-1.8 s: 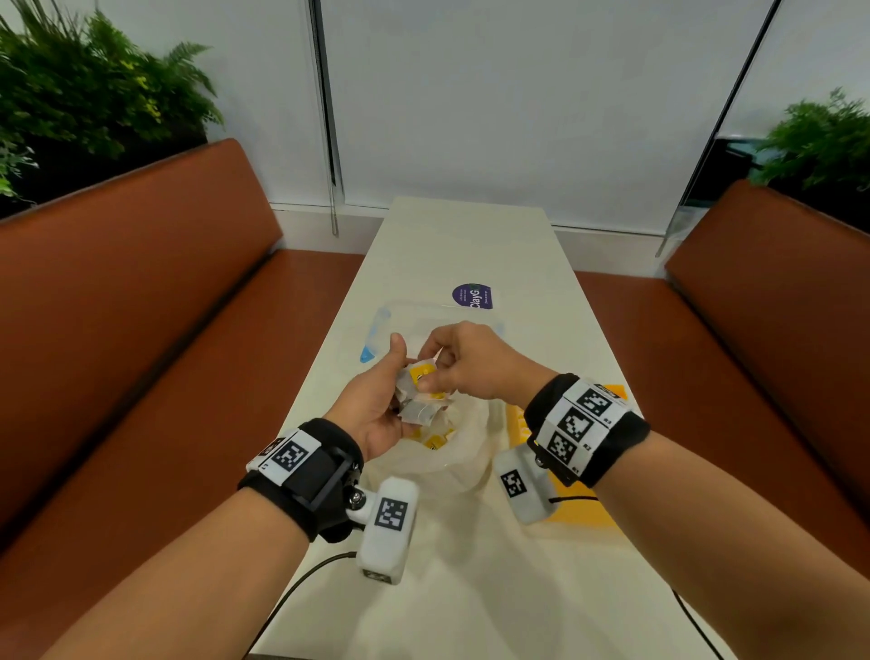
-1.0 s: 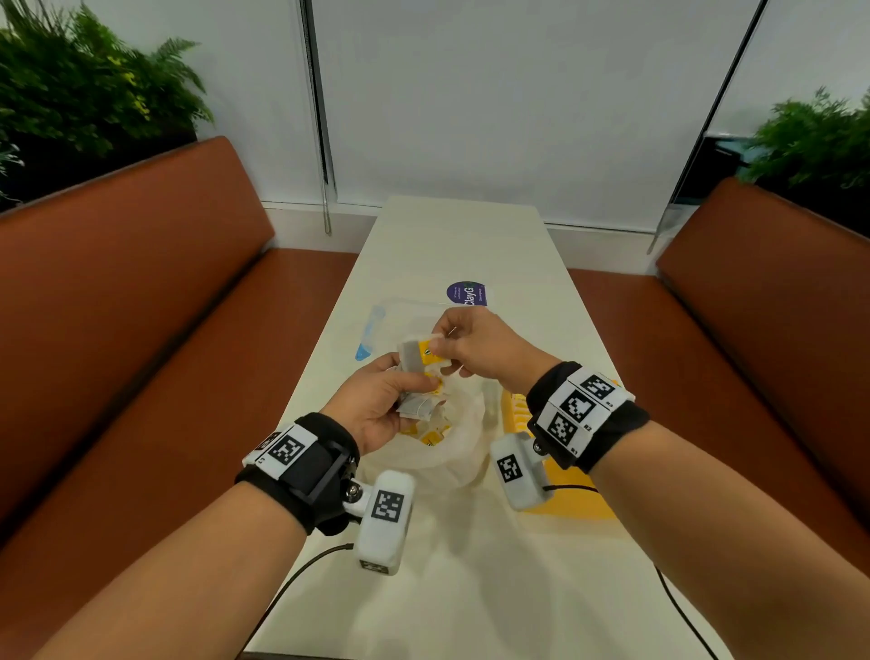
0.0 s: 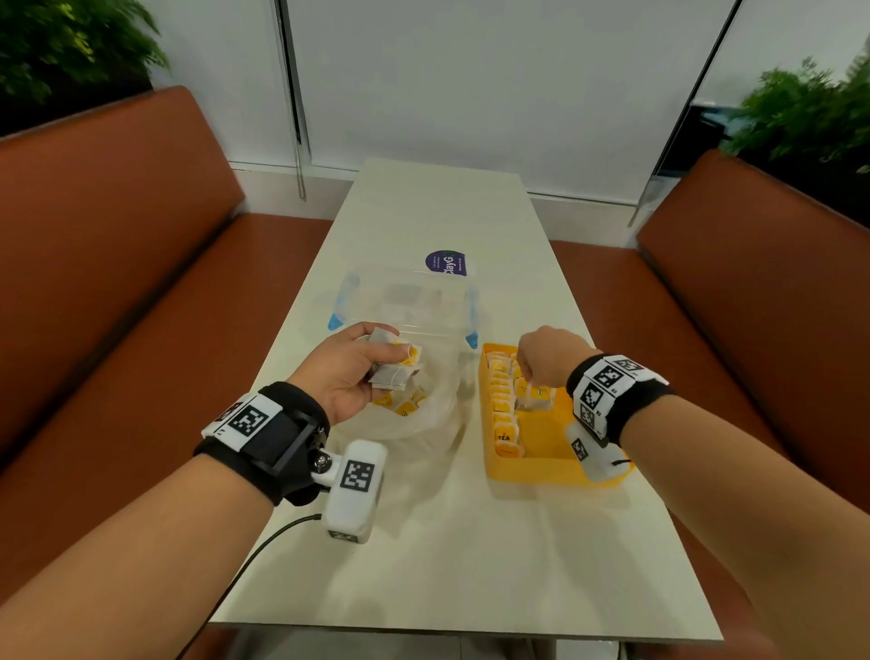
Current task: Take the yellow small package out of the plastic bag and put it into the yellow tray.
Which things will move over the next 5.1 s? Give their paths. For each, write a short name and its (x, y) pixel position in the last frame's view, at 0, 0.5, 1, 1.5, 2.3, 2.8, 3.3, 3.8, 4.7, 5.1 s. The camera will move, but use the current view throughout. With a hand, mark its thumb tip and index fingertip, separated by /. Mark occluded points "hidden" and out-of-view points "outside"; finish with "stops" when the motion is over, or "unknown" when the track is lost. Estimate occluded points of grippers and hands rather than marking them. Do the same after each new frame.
yellow-tagged tea bag: hidden hidden (404, 346) (426, 312) (527, 410) (527, 410) hidden hidden hidden hidden
yellow-tagged tea bag: hidden hidden hidden hidden hidden hidden (403, 362) (465, 354) (530, 421) hidden
left hand: (411, 355)/(401, 335) (411, 354)/(401, 335) (402, 337)/(400, 330) (409, 361)/(404, 327) (411, 363)/(405, 330) (410, 359)/(403, 332) (405, 338)/(405, 331) (400, 347)/(391, 329) (402, 348)/(393, 335) (399, 320)/(403, 335)
right hand: (540, 364)/(536, 373) (532, 374)/(526, 376) (411, 341)/(426, 348) (437, 304)/(441, 299) (537, 390)/(526, 391) (510, 369)/(508, 363) (420, 353)/(415, 342) (470, 333)/(463, 332) (538, 407)/(529, 397) (446, 344)/(443, 335)

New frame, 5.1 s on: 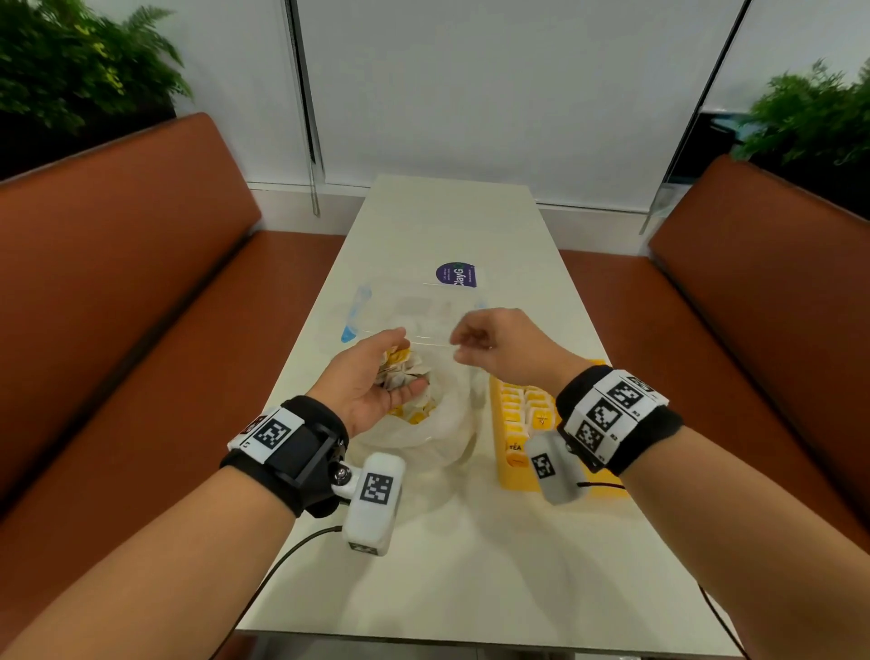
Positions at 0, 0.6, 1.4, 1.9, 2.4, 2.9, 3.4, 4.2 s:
bunch of yellow-and-white tea bags: (400, 369) (413, 381) (422, 385) (425, 375) (419, 376) (415, 377) (408, 377) (401, 380)
yellow-tagged tea bag: hidden (408, 357) (456, 346) (553, 441) (543, 440) hidden hidden hidden
yellow-tagged tea bag: hidden hidden hidden hidden hidden (426, 362) (421, 366) (392, 335)
left hand: (410, 332)/(414, 346) (392, 305)/(439, 346) (449, 357)/(452, 349) (439, 353)/(438, 353) (429, 354)/(430, 354) (415, 362)/(428, 342) (428, 343)/(441, 345) (424, 373)/(421, 352)
right hand: (456, 354)/(453, 346) (409, 359)/(394, 332) (458, 328)/(452, 329) (558, 428)/(552, 422) (551, 426)/(545, 417) (440, 353)/(433, 338) (421, 354)/(412, 351) (413, 312)/(407, 321)

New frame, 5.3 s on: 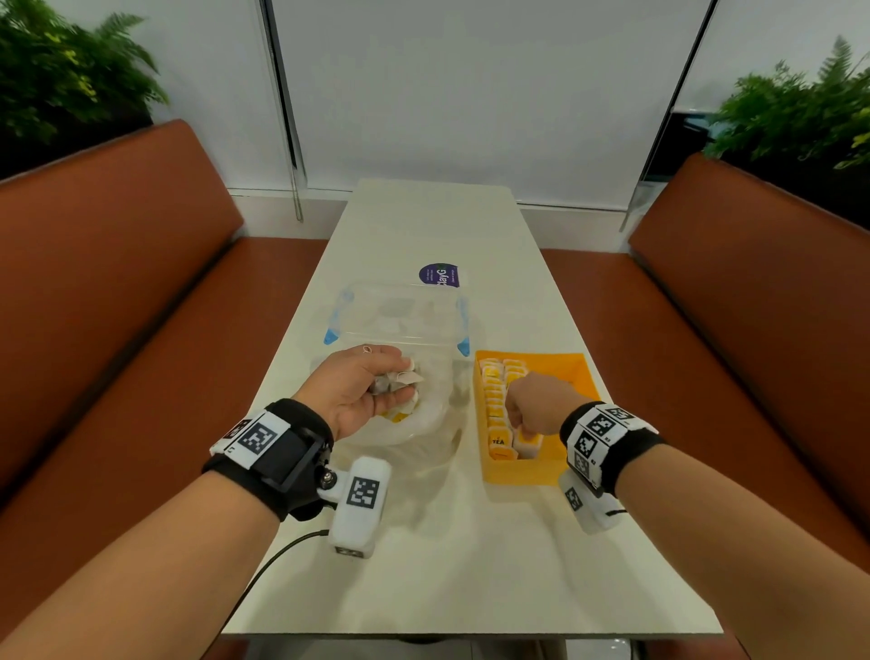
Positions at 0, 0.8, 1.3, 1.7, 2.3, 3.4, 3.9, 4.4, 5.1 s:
bunch of yellow-and-white tea bags: (394, 380) (388, 380) (382, 385) (380, 390) (398, 391) (383, 388) (386, 390) (396, 390) (401, 388)
yellow-tagged tea bag: hidden (402, 354) (402, 353) (420, 355) (562, 437) hidden hidden hidden hidden
yellow-tagged tea bag: hidden hidden hidden hidden hidden (402, 378) (418, 361) (448, 362) (526, 445)
left hand: (411, 365)/(403, 357) (401, 369)/(390, 340) (404, 381)/(407, 351) (398, 384)/(401, 348) (408, 381)/(407, 355) (398, 371)/(399, 350) (411, 364)/(416, 354) (421, 375)/(422, 361) (413, 373)/(413, 359)
right hand: (534, 426)/(522, 427) (408, 344)/(409, 332) (410, 339)/(406, 337) (422, 334)/(417, 335) (565, 412)/(558, 423) (393, 402)/(398, 359) (420, 337)/(421, 339) (456, 351)/(450, 349) (535, 446)/(522, 439)

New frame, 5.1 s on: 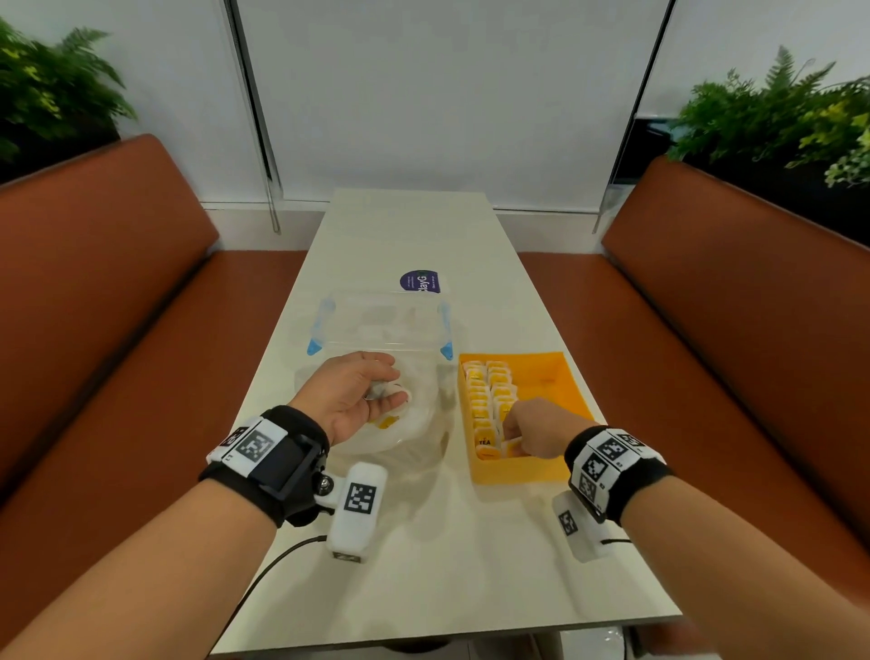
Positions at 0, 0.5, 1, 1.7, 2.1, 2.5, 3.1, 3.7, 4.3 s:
bunch of yellow-and-white tea bags: (386, 393) (384, 393) (380, 396) (371, 391) (371, 384) (368, 382) (375, 380) (380, 381) (382, 387)
yellow-tagged tea bag: hidden hidden hidden hidden hidden (373, 353) (385, 355) (393, 353) (415, 341)
left hand: (398, 378)/(397, 364) (394, 377)/(395, 363) (391, 379)/(392, 364) (385, 366)/(380, 363) (356, 330)/(381, 360) (379, 359)/(384, 359) (393, 376)/(395, 354) (392, 360)/(401, 354) (395, 372)/(399, 361)
right hand: (520, 444)/(508, 438) (525, 440)/(507, 443) (525, 440)/(508, 450) (509, 448)/(509, 435) (379, 376)/(371, 354) (385, 346)/(379, 346) (387, 356)/(386, 346) (403, 339)/(396, 340) (421, 313)/(405, 303)

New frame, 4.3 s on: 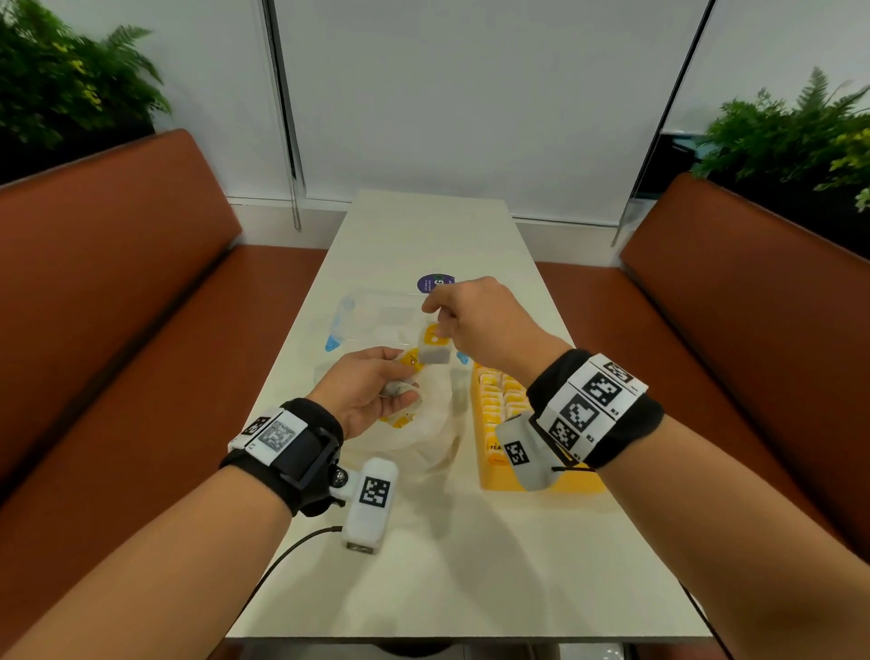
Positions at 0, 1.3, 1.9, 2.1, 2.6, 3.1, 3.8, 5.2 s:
bunch of yellow-and-white tea bags: (400, 386) (383, 379) (405, 379) (413, 379) hidden hidden hidden hidden
yellow-tagged tea bag: (435, 343) (534, 387) hidden hidden hidden hidden hidden hidden
yellow-tagged tea bag: (411, 363) (395, 353) (417, 351) (428, 351) (540, 375) (538, 390) hidden hidden
yellow-tagged tea bag: hidden hidden hidden hidden (398, 381) (391, 382) (410, 360) (552, 394)
left hand: (413, 373)/(417, 362) (397, 370)/(398, 360) (418, 371)/(419, 357) (429, 375)/(431, 356) (392, 394)/(402, 360) (387, 382)/(382, 358) (406, 360)/(400, 350) (377, 349)/(372, 338)
right hand: (443, 316)/(427, 305) (549, 359)/(544, 367) (433, 340)/(439, 335) (429, 345)/(427, 341) (546, 344)/(536, 349) (545, 370)/(540, 375) (437, 355)/(437, 344) (556, 372)/(550, 380)

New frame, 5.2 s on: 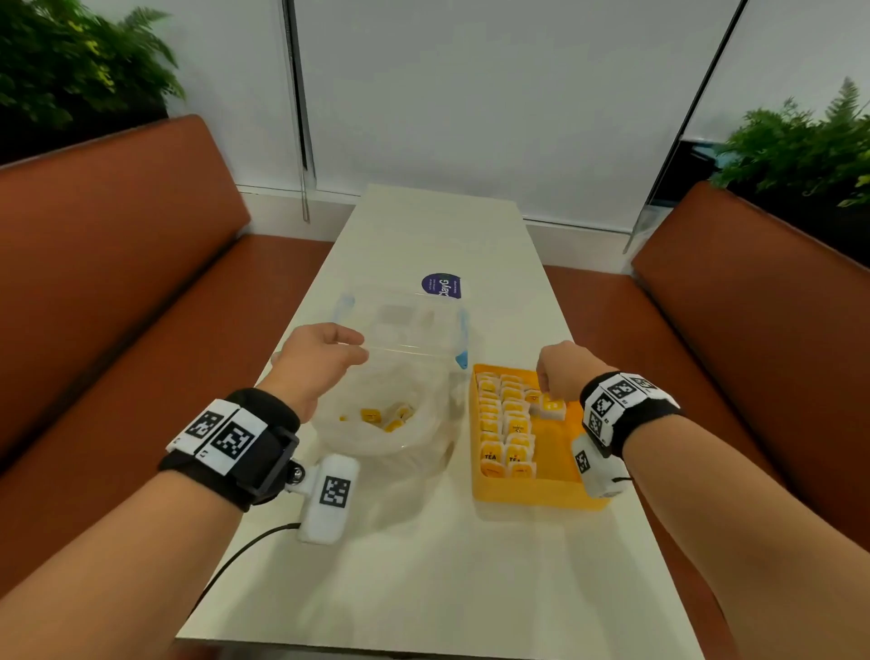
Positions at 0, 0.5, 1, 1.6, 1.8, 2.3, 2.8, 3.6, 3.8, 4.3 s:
small bunch of yellow-and-white tea bags: (386, 416) (386, 416) (386, 416) (366, 420) (369, 417) (379, 407) (391, 363) (378, 358) (386, 361) (386, 372)
left hand: (372, 350)/(368, 339) (355, 386)/(354, 362) (343, 402)/(350, 369) (337, 422)/(341, 369) (344, 425)/(345, 369) (343, 420)/(344, 366) (336, 384)/(346, 346) (391, 330)/(397, 335) (407, 341)/(406, 331) (414, 369)/(407, 340)
right hand: (557, 383)/(551, 391) (550, 390)/(543, 393) (541, 363)/(536, 366) (374, 425)/(380, 412) (360, 430)/(388, 413) (383, 431)/(381, 415) (386, 376)/(388, 362) (389, 348)/(396, 334) (405, 330)/(409, 333) (399, 327)/(399, 333)

